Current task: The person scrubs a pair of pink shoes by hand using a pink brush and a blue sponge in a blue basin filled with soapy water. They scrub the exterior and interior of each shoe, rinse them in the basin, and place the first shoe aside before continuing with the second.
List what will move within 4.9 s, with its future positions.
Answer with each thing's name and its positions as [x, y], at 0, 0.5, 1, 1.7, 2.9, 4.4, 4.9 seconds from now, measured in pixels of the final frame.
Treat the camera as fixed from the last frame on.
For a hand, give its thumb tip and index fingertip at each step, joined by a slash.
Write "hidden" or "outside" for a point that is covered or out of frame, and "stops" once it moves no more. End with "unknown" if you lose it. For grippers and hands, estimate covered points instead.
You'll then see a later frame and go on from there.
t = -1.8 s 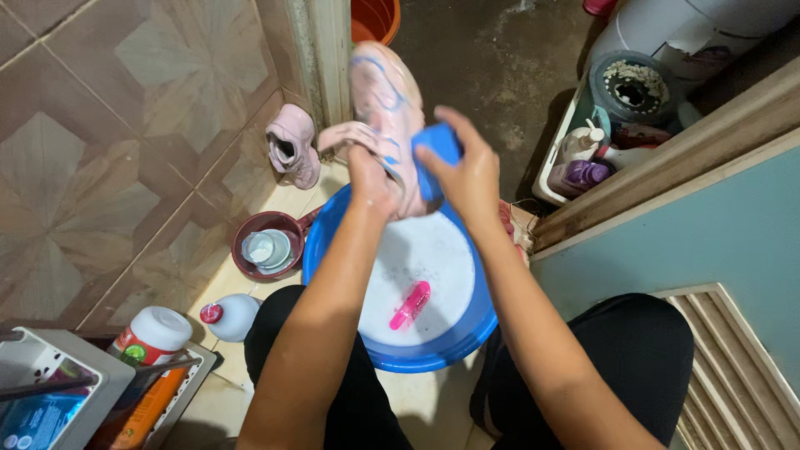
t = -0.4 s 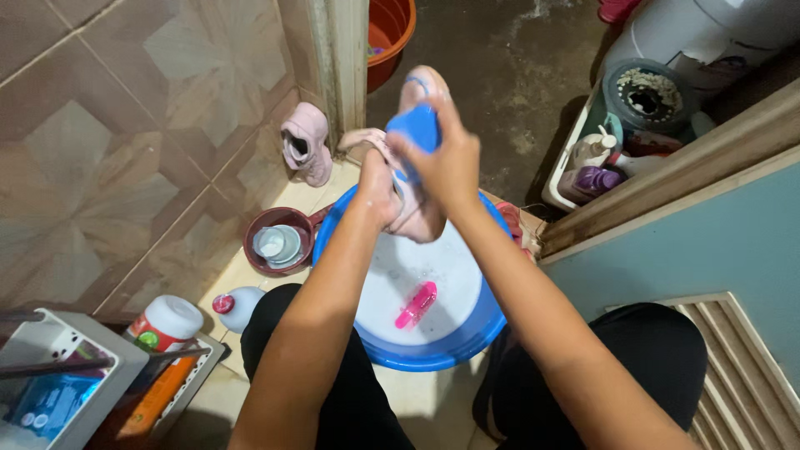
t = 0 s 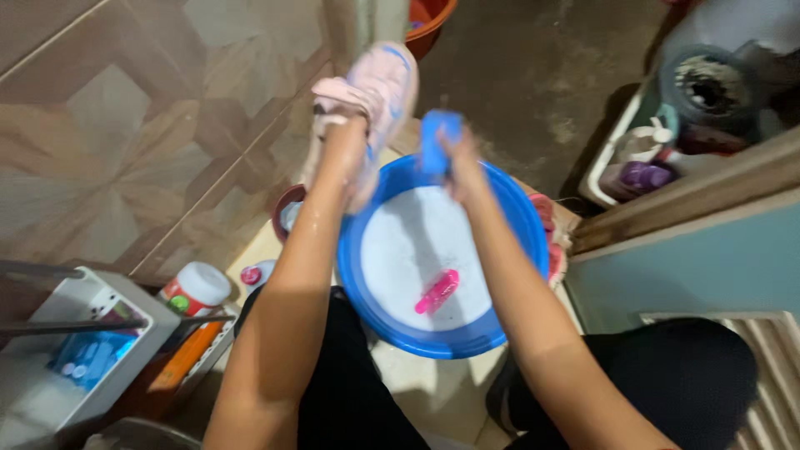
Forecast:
pink sneaker: [369, 110] [297, 98] [356, 153] [389, 215] [452, 115] [496, 189] [516, 185]
blue sponge block: [438, 140] [332, 221] [320, 222] [304, 223] stops
pink scrub brush: [438, 291] [438, 291] [438, 291] [438, 291] [450, 278] [592, 238] [579, 264]
left hand: [367, 117]/[370, 121] [305, 115]/[304, 114] [345, 137]/[353, 134] [392, 155]/[411, 152] [430, 119]/[440, 114] [459, 186]/[510, 185] [480, 186]/[531, 197]
right hand: [436, 133]/[431, 134] [338, 215]/[333, 216] [420, 262]/[413, 265] [404, 139]/[416, 115] [446, 294]/[454, 281] [511, 218]/[527, 217] [520, 220]/[544, 219]

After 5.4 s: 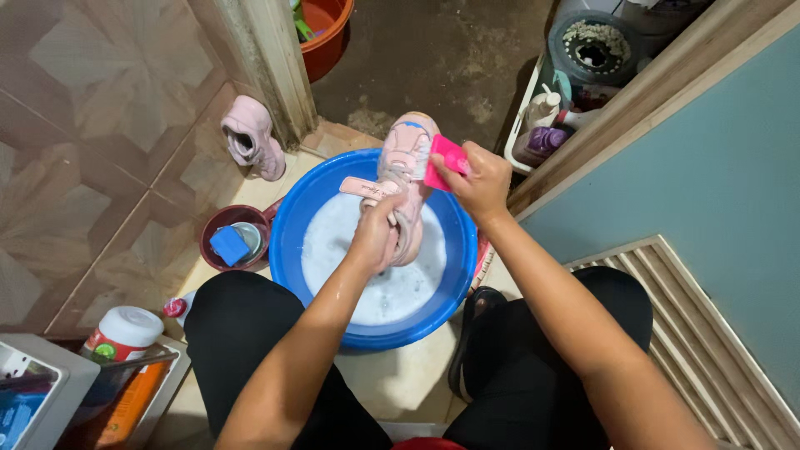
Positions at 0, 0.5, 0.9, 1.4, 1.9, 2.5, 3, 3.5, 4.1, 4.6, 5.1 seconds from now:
pink sneaker: [404, 181] [405, 164] [391, 163] [403, 168] [395, 170] [400, 189] [389, 186] [393, 191] [400, 194] [400, 200] [397, 214]
pink scrub brush: [445, 164] [400, 208] [435, 161] [394, 222] [398, 215] [453, 136] [424, 171] [430, 163] [400, 245] [428, 221] [455, 189]
left hand: [400, 194]/[410, 185] [410, 207]/[398, 180] [367, 180]/[396, 168] [351, 170]/[402, 165] [370, 171]/[395, 164] [375, 175]/[399, 167] [363, 172]/[380, 163] [371, 176]/[392, 168] [380, 180]/[412, 180] [379, 184]/[406, 182] [384, 189]/[409, 192]
right hand: [430, 159]/[459, 171] [416, 187]/[435, 188] [419, 170]/[439, 178] [407, 197]/[423, 202] [397, 200]/[419, 202] [445, 132]/[458, 145] [408, 194]/[429, 196] [422, 170]/[444, 180] [408, 229]/[421, 223] [418, 236]/[438, 232] [421, 233]/[436, 230]

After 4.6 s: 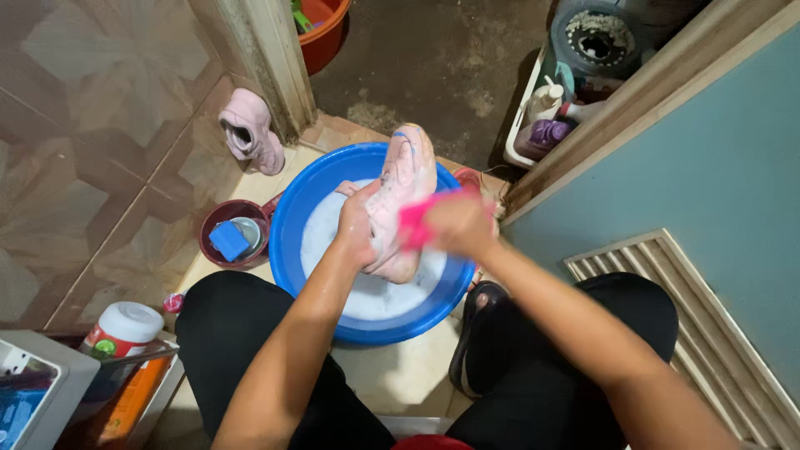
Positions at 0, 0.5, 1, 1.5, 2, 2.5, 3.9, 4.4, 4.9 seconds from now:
pink sneaker: [400, 198] [397, 212] [400, 210] [395, 188] [376, 187] [395, 174] [345, 153] [350, 173] [354, 177]
pink scrub brush: [428, 219] [457, 186] [425, 244] [460, 171] [419, 199] [456, 154] [464, 148] [420, 137] [426, 127]
left hand: [379, 181]/[406, 179] [383, 186]/[408, 189] [386, 188]/[412, 195] [403, 206]/[404, 196] [408, 219]/[407, 204] [376, 180]/[388, 173] [375, 172]/[372, 172] [398, 205]/[395, 196] [398, 207]/[397, 200]
right hand: [418, 234]/[438, 230] [421, 231]/[437, 228] [420, 261]/[435, 256] [439, 179]/[473, 190] [420, 189]/[442, 194] [478, 125]/[472, 135] [447, 143]/[474, 122] [408, 156]/[445, 111] [397, 167]/[425, 122]

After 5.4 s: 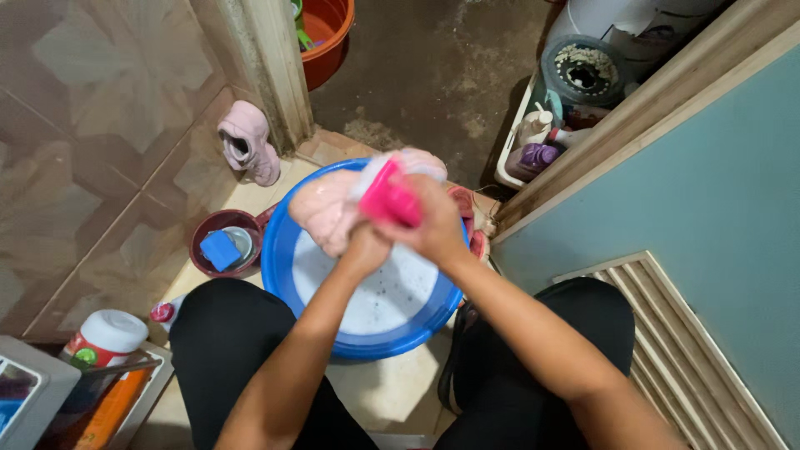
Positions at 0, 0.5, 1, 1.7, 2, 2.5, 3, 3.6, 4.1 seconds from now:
pink sneaker: [350, 198] [269, 136] [273, 147] [328, 140] [331, 141] [340, 156] [329, 129] [351, 170] [359, 172]
pink scrub brush: [389, 196] [408, 270] [374, 211] [395, 133] [404, 132] [396, 147] [403, 164] [401, 142] [435, 136]
left hand: [397, 224]/[399, 212] [324, 165]/[323, 174] [320, 179]/[314, 171] [367, 181]/[363, 170] [371, 183]/[363, 162] [375, 183]/[370, 169] [365, 170]/[359, 164] [400, 201]/[403, 187] [381, 197]/[389, 178]
right hand: [391, 194]/[419, 150] [397, 267]/[416, 250] [361, 223]/[376, 204] [387, 172]/[400, 116] [397, 170]/[413, 119] [394, 182]/[404, 129] [406, 194]/[415, 139] [402, 156]/[436, 119] [414, 158]/[443, 134]

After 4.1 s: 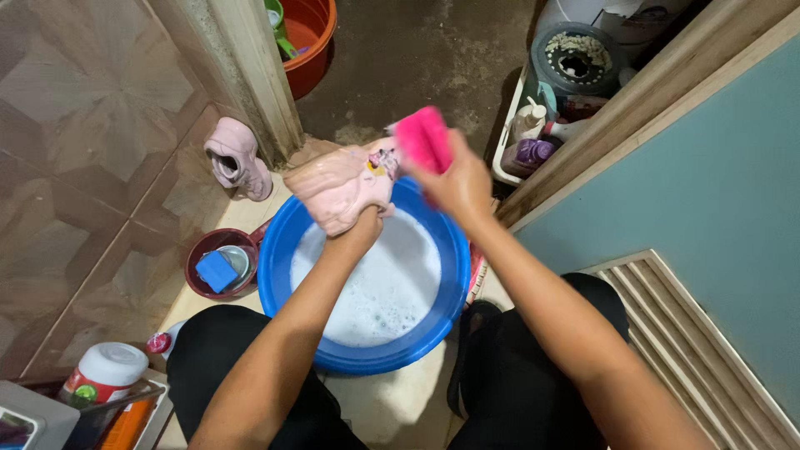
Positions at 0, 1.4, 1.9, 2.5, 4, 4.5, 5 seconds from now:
pink sneaker: [350, 181] [341, 180] [344, 179] [339, 200] [289, 171] [307, 184] [313, 158]
pink scrub brush: [422, 141] [416, 149] [420, 138] [408, 141] [377, 197] [349, 160] [378, 177]
left hand: [375, 205]/[381, 184] [377, 204]/[375, 183] [383, 207]/[382, 200] [354, 188]/[383, 192] [337, 201]/[339, 207] [356, 201]/[359, 194] [363, 201]/[367, 188]
right hand: [403, 166]/[431, 138] [395, 183]/[419, 135] [399, 172]/[428, 133] [389, 175]/[416, 134] [356, 215]/[380, 183] [362, 204]/[359, 141] [382, 213]/[386, 158]

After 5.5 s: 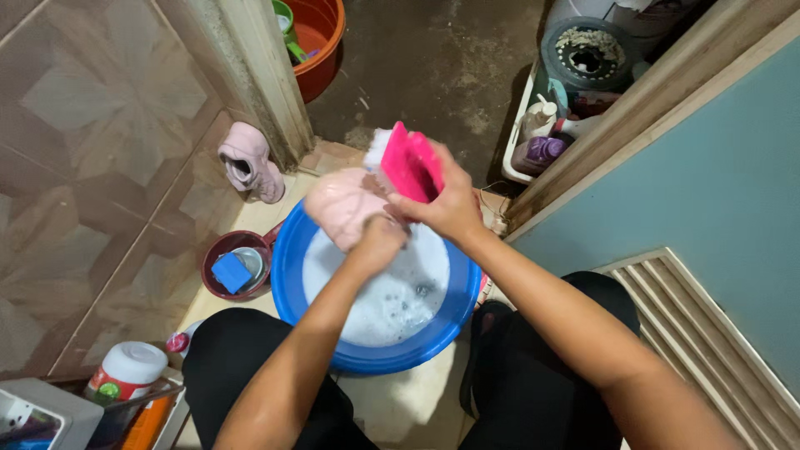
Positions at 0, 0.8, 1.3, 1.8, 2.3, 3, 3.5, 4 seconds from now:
pink sneaker: [352, 204] [336, 181] [328, 180] [332, 185] [325, 196] [298, 170] [326, 170] [330, 170]
pink scrub brush: [406, 164] [398, 169] [416, 144] [412, 145] [388, 167] [414, 284] [407, 143] [393, 157]
left hand: [396, 227]/[399, 228] [385, 220]/[384, 219] [374, 199]/[376, 213] [379, 208]/[381, 222] [377, 209]/[381, 223] [326, 191]/[335, 194] [368, 187]/[368, 204] [374, 200]/[371, 208]
right hand: [388, 206]/[408, 145] [385, 199]/[409, 140] [391, 177]/[423, 124] [386, 180]/[413, 128] [385, 185]/[415, 132] [396, 294]/[410, 278] [386, 180]/[416, 136] [403, 181]/[402, 137]

